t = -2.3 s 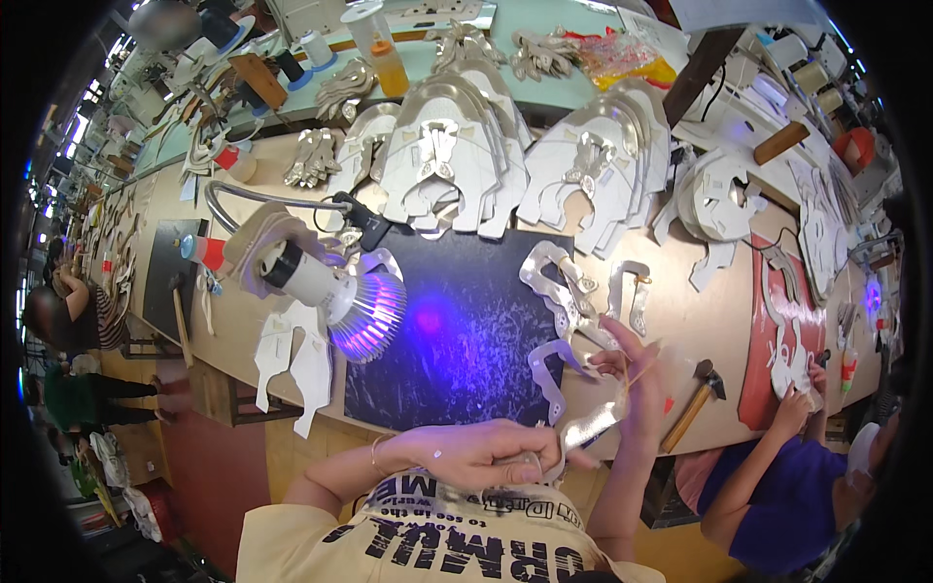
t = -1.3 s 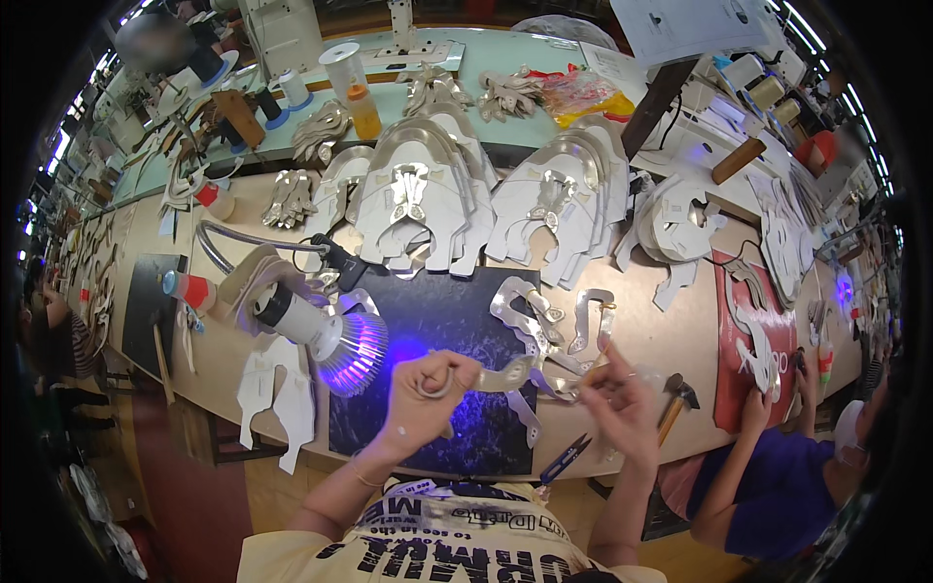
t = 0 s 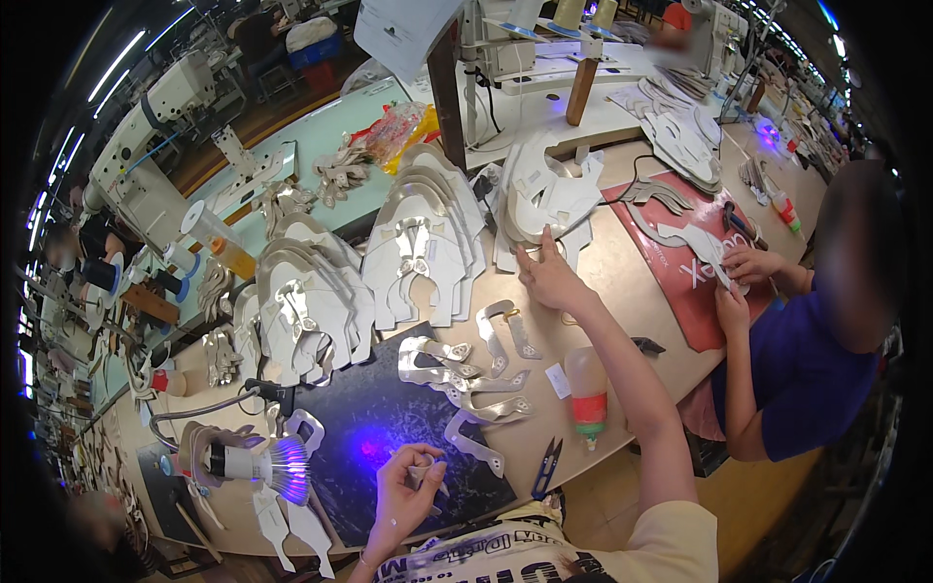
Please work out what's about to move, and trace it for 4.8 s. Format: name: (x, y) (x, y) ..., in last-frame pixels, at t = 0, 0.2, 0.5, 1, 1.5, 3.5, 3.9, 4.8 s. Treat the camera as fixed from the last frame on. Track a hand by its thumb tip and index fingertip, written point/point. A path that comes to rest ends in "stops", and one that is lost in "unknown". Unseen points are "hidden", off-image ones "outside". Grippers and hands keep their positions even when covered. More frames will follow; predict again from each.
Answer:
metallic curved trim piece: (426, 475) (426, 476) (423, 478) (424, 478) (425, 480) (393, 517) (374, 553) outside
stack of white shoe uppers: (547, 192) (547, 192) (547, 192) (547, 192) (547, 192) (655, 225) (605, 411) (308, 520)
left hand: (442, 462)/(426, 476) (444, 464)/(428, 478) (440, 465)/(424, 479) (438, 464)/(426, 474) (439, 466)/(427, 474) (420, 500)/(411, 500) (407, 539)/(395, 532) outside
right hand: (524, 276)/(519, 245) (522, 275)/(519, 247) (521, 283)/(520, 248) (518, 286)/(519, 246) (518, 285)/(520, 246) (634, 176)/(635, 159) (689, 429)/(727, 358) (293, 491)/(277, 459)

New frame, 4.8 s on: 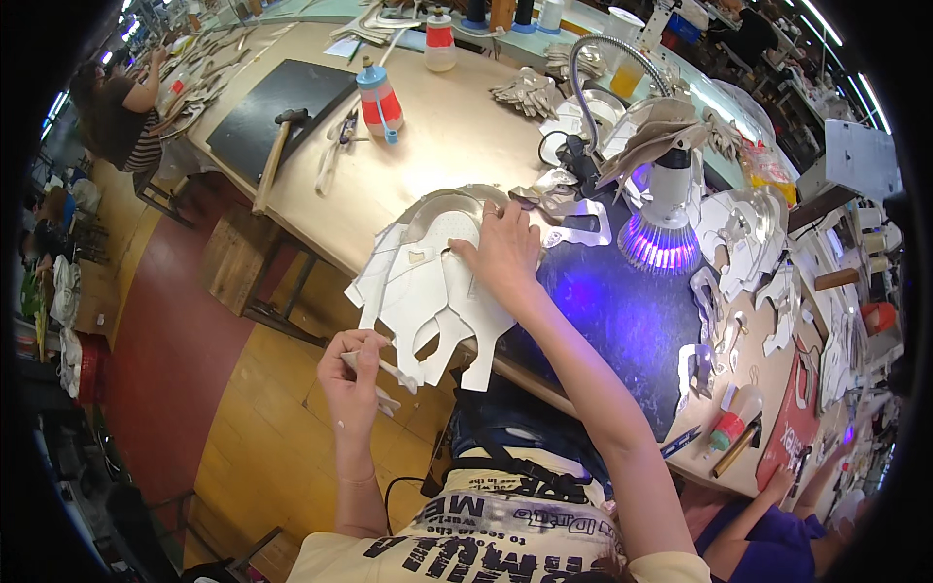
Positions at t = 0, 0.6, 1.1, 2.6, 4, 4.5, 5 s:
metallic curved trim piece: (364, 373) (328, 388) (570, 385) (558, 288) stops
single white shoe upper: (464, 284) (546, 379) (623, 360) (625, 354) (625, 354) (616, 365) (610, 365)
glue bottle with red band: (735, 417) (735, 417) (735, 417) (735, 417) (715, 360) (703, 351) (688, 342)
left hand: (369, 341)/(372, 357) (271, 387)/(306, 388) (601, 397)/(590, 394) (594, 372)/(604, 336) (552, 333)/(567, 317) (552, 405)/(572, 374) (553, 406)/(570, 376)
right hand: (459, 243)/(487, 206) (579, 379)/(612, 348) (628, 378)/(645, 338) (666, 416)/(654, 392) (680, 356)/(706, 342) (675, 339)/(690, 332) (654, 333)/(674, 324)

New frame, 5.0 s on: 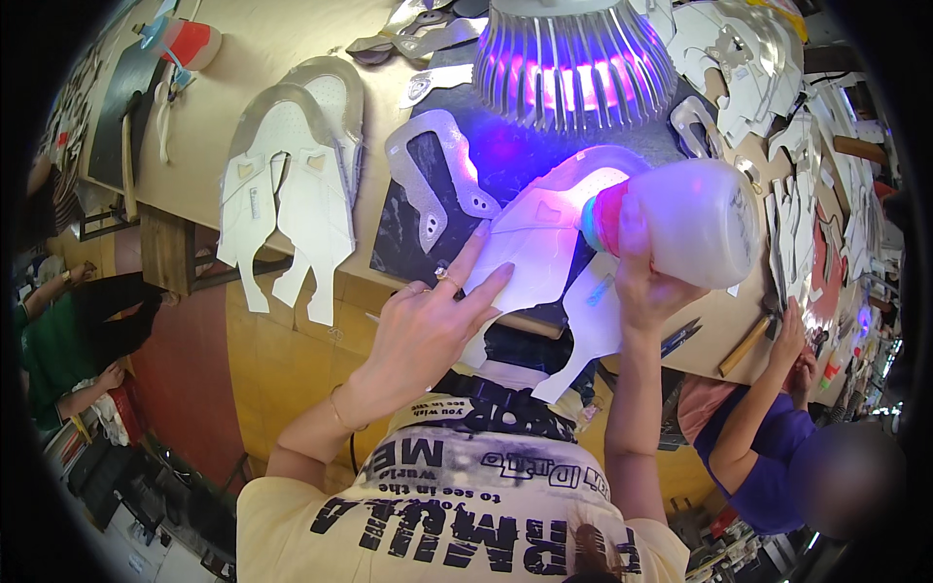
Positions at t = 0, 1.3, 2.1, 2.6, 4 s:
single white shoe upper: (554, 255) (531, 264) stops
glue bottle with red band: (675, 220) (613, 235) (593, 213) (589, 216) (578, 210)
right hand: (614, 210)/(648, 192) (557, 268)/(598, 221) (551, 265)/(607, 197) (552, 268)/(603, 199) (537, 255)/(596, 200)

